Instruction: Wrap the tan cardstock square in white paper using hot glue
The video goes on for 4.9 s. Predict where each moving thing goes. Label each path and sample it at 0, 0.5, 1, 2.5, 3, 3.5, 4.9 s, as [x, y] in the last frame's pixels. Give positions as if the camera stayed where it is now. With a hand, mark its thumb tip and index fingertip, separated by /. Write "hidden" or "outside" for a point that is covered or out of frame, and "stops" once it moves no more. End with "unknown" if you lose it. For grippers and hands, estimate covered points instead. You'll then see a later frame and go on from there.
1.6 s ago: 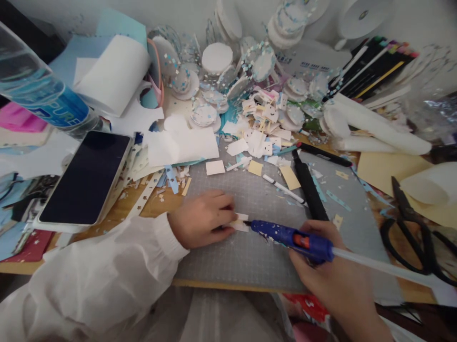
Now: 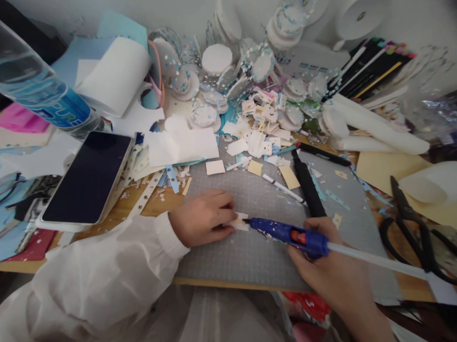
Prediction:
blue hot glue gun: [298, 238] [400, 226] [370, 218] stops
tan cardstock square in white paper: [239, 222] [238, 222] [249, 223] [244, 224] [242, 226] [245, 226] [244, 222]
left hand: [236, 225]/[236, 223] [235, 225]/[241, 217] [244, 233]/[251, 213] [245, 216]/[240, 220] [243, 219]/[244, 226] [245, 224]/[243, 228] [249, 222]/[243, 224]
right hand: [293, 240]/[302, 233] [373, 232]/[413, 225] [384, 245]/[372, 232] [259, 221]/[255, 233] [251, 228]/[253, 245] [252, 222]/[255, 244] [254, 234]/[253, 252]

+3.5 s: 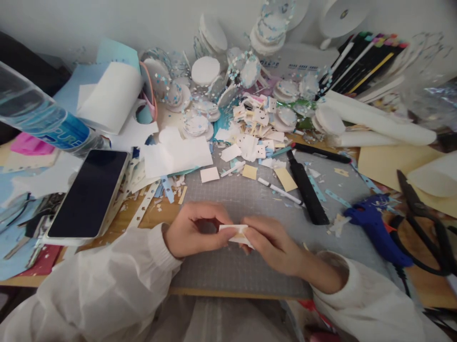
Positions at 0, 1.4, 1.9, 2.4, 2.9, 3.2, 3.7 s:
tan cardstock square in white paper: [237, 234] [234, 230] [234, 231] [231, 238] [233, 232] [231, 237] [223, 231]
left hand: [236, 232]/[235, 236] [239, 230]/[234, 232] [238, 227]/[233, 232] [239, 233]/[232, 233] [233, 220]/[231, 227] [237, 228]/[231, 227] [220, 241]/[223, 232]
right hand: [244, 230]/[250, 252] [244, 242]/[246, 261] [237, 240]/[235, 254] [237, 247]/[255, 253] [239, 233]/[251, 239] [235, 233]/[250, 238] [301, 216]/[285, 226]

